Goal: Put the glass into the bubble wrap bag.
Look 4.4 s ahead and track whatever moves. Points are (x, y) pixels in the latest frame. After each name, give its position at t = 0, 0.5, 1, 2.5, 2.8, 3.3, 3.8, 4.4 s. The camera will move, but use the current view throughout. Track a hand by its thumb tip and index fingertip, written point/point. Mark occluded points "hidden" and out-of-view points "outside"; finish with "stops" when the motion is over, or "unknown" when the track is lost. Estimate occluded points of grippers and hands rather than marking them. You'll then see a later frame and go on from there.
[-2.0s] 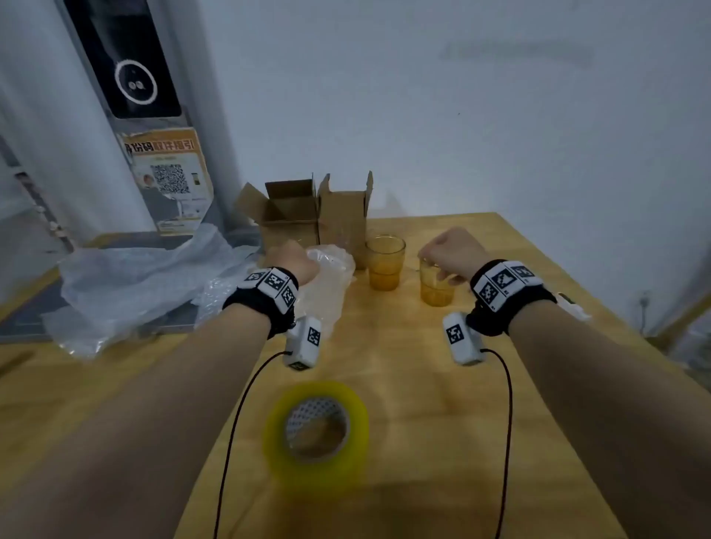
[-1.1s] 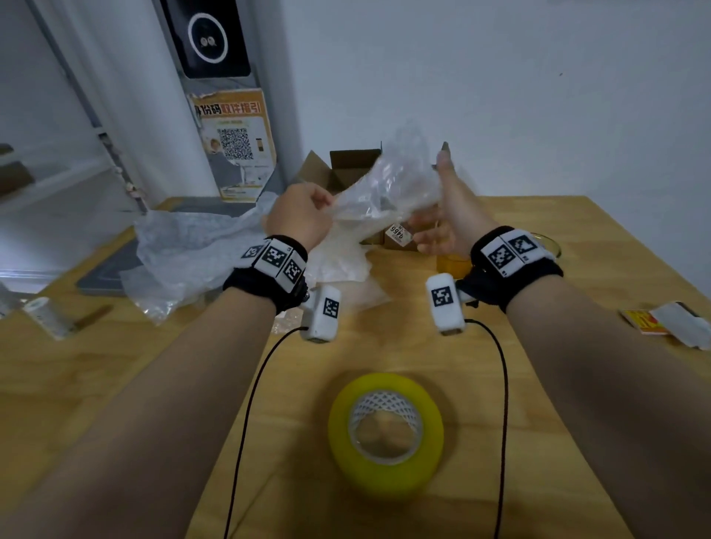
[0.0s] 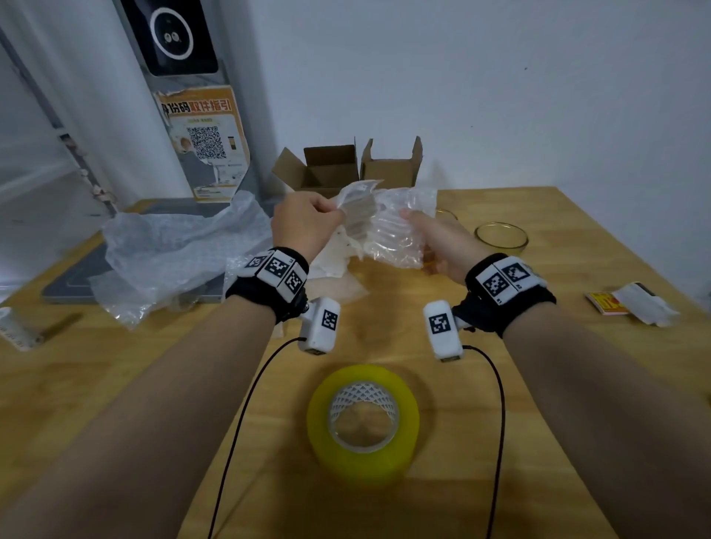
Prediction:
clear air-cushion bubble wrap bag: (387, 224) (400, 264) (403, 260) (358, 243) (363, 239) (351, 252) (360, 255) (347, 250)
amber drinking glass: (502, 242) (496, 257) (491, 191) (374, 202) (366, 203) (341, 216) (343, 220) (322, 227)
left hand: (341, 212)/(341, 214) (379, 243)/(371, 243) (386, 236)/(372, 238) (348, 213)/(342, 216) (349, 209)/(339, 213) (342, 216)/(327, 213) (373, 258)/(337, 224) (358, 259)/(318, 226)
right hand: (400, 210)/(399, 230) (495, 247)/(499, 247) (488, 198)/(489, 202) (378, 216)/(386, 211) (378, 203)/(384, 206) (358, 207)/(367, 213) (357, 209)/(381, 228) (346, 226)/(347, 241)

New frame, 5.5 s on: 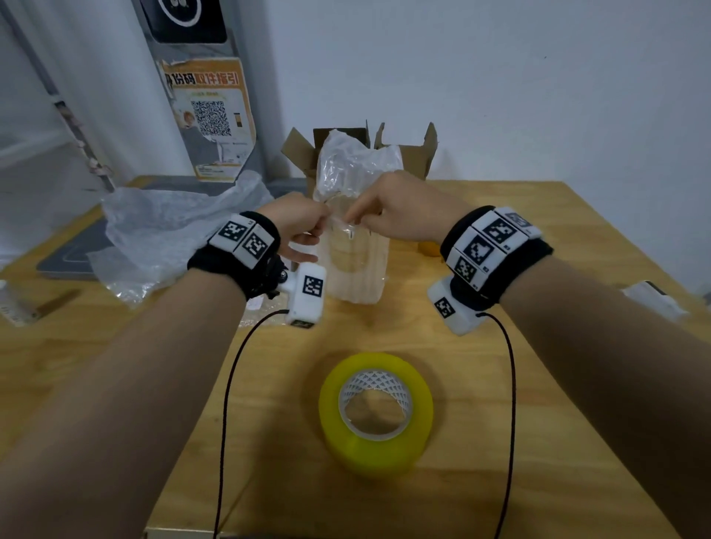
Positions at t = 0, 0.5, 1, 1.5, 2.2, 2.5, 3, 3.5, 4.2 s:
clear air-cushion bubble wrap bag: (355, 231) (364, 231) (367, 233) (371, 233) (359, 243) (357, 242) (383, 214) (386, 231) (398, 254)
amber drinking glass: (351, 239) (357, 233) (362, 232) (366, 235) (356, 248) (354, 247) (383, 226) (386, 247) (395, 259)
left hand: (329, 213)/(325, 224) (354, 203)/(349, 214) (357, 196)/(358, 211) (364, 199)/(361, 219) (348, 211)/(346, 233) (347, 207)/(343, 227) (364, 172)/(363, 187) (368, 208)/(363, 219) (393, 196)/(383, 197)
right hand: (363, 216)/(343, 219) (363, 217)/(355, 188) (371, 217)/(366, 215) (390, 226)/(359, 194) (360, 216)/(363, 215) (358, 211)/(360, 211) (401, 150)/(433, 142) (384, 194)/(399, 155) (399, 216)/(393, 216)

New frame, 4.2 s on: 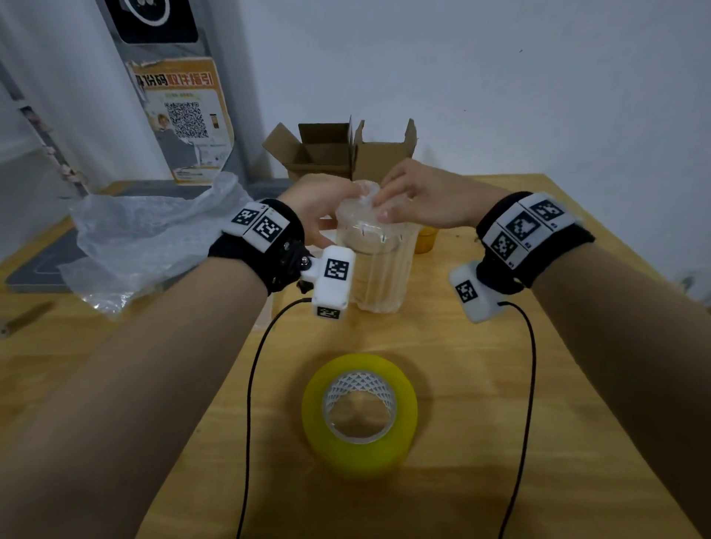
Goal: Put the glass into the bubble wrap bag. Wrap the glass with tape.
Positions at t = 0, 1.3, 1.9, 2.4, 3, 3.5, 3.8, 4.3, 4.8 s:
clear air-cushion bubble wrap bag: (378, 253) (371, 271) (369, 276) (364, 279) (366, 264) (366, 299) (379, 399) stops
amber drinking glass: (375, 258) (371, 271) (368, 277) (365, 278) (367, 265) (365, 288) (363, 295) stops
yellow tape roll: (359, 415) (359, 415) (359, 415) (359, 415) (359, 415) (359, 415) (360, 418) (361, 386) (392, 310)
left hand: (370, 195)/(361, 196) (341, 244)/(342, 237) (352, 214)/(359, 216) (352, 243)/(342, 241) (339, 205)/(339, 217) (366, 263)/(375, 255) (357, 274)/(368, 272) (325, 275)/(338, 276) (395, 348)/(380, 318)
right hand: (376, 214)/(371, 215) (363, 228)/(363, 217) (369, 233)/(393, 246) (351, 246)/(366, 217) (379, 215)/(395, 232) (404, 269)/(430, 270) (336, 433)/(379, 423) (329, 375)/(373, 386) (410, 266)/(403, 292)

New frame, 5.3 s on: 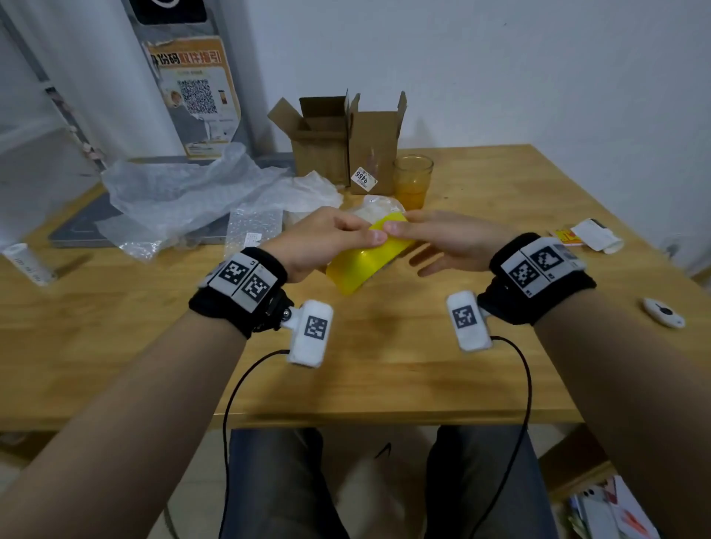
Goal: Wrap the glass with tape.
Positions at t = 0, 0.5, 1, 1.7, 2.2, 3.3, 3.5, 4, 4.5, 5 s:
yellow tape roll: (370, 255) (382, 272) (406, 252) (411, 244) (415, 257) (440, 259) (447, 253) (432, 241) (427, 248) (421, 252)
left hand: (387, 237)/(383, 244) (366, 242)/(359, 270) (373, 235)/(374, 272) (407, 218)/(392, 239) (392, 231)/(384, 245) (427, 247)/(422, 260) (449, 237)/(431, 254) (431, 222)/(419, 237) (440, 228)/(422, 247) (424, 241)/(417, 253)
right hand: (377, 230)/(381, 233) (384, 237)/(384, 251) (433, 223)/(417, 239) (427, 223)/(427, 238) (437, 236)/(430, 245) (454, 238)/(452, 245) (469, 232)/(458, 241) (453, 219)/(446, 235) (445, 226)/(456, 228) (442, 225)/(444, 237)

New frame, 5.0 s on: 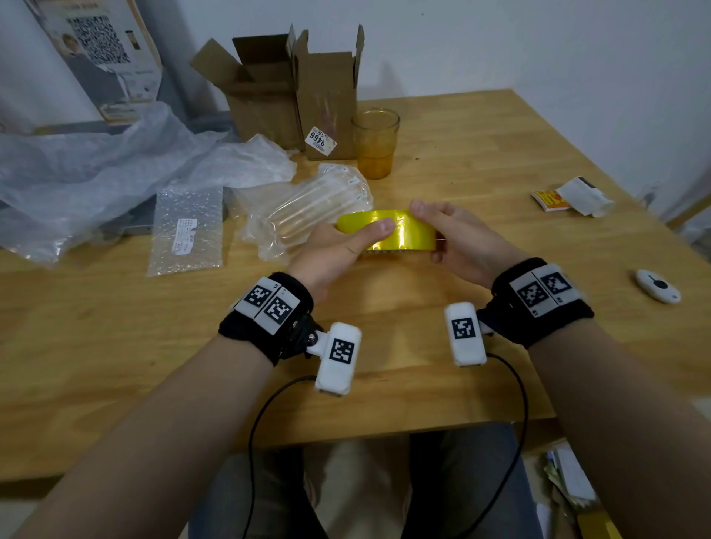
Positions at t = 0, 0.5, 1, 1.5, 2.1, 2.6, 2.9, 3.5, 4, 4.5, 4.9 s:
yellow tape roll: (388, 231) (385, 234) (386, 249) (366, 251) (363, 254) (358, 257) (359, 260) (341, 278) (354, 280) stops
left hand: (388, 222)/(381, 236) (394, 226)/(379, 241) (397, 260)/(375, 234) (382, 268)/(365, 269) (385, 266)/(369, 268) (383, 274)/(369, 264) (382, 284)/(365, 278) (315, 279)/(330, 265) (368, 274)/(363, 227) stops
right hand: (409, 202)/(413, 214) (406, 203)/(412, 214) (382, 231)/(404, 218) (365, 230)/(394, 206) (348, 234)/(382, 209) (335, 244)/(379, 219) (338, 253)/(380, 223) (361, 240)/(353, 247) (379, 254)/(390, 253) (373, 257)/(380, 262) (385, 267)/(388, 259)

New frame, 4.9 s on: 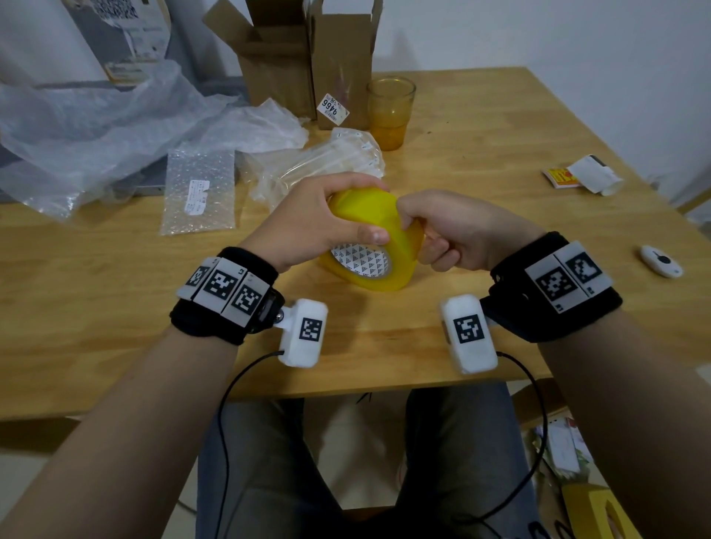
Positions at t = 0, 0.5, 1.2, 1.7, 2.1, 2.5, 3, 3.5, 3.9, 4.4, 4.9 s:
yellow tape roll: (371, 240) (370, 240) (370, 239) (374, 241) (373, 240) (373, 240) (372, 239) (373, 239) (369, 239) (376, 218) (394, 211)
left hand: (387, 234)/(386, 190) (387, 234)/(385, 189) (385, 233)/(387, 187) (392, 237)/(394, 189) (389, 231)/(392, 187) (390, 234)/(393, 188) (390, 232)/(391, 187) (394, 234)/(391, 186) (384, 235)/(386, 186) (370, 206)/(344, 181) (429, 229)/(387, 229)
right hand: (402, 228)/(406, 219) (392, 223)/(398, 220) (386, 219)/(383, 226) (407, 239)/(406, 227) (394, 228)/(394, 225) (405, 246)/(398, 231) (394, 232)/(394, 225) (391, 228)/(388, 226) (394, 236)/(395, 227) (387, 210)/(386, 218) (409, 191)/(410, 174)

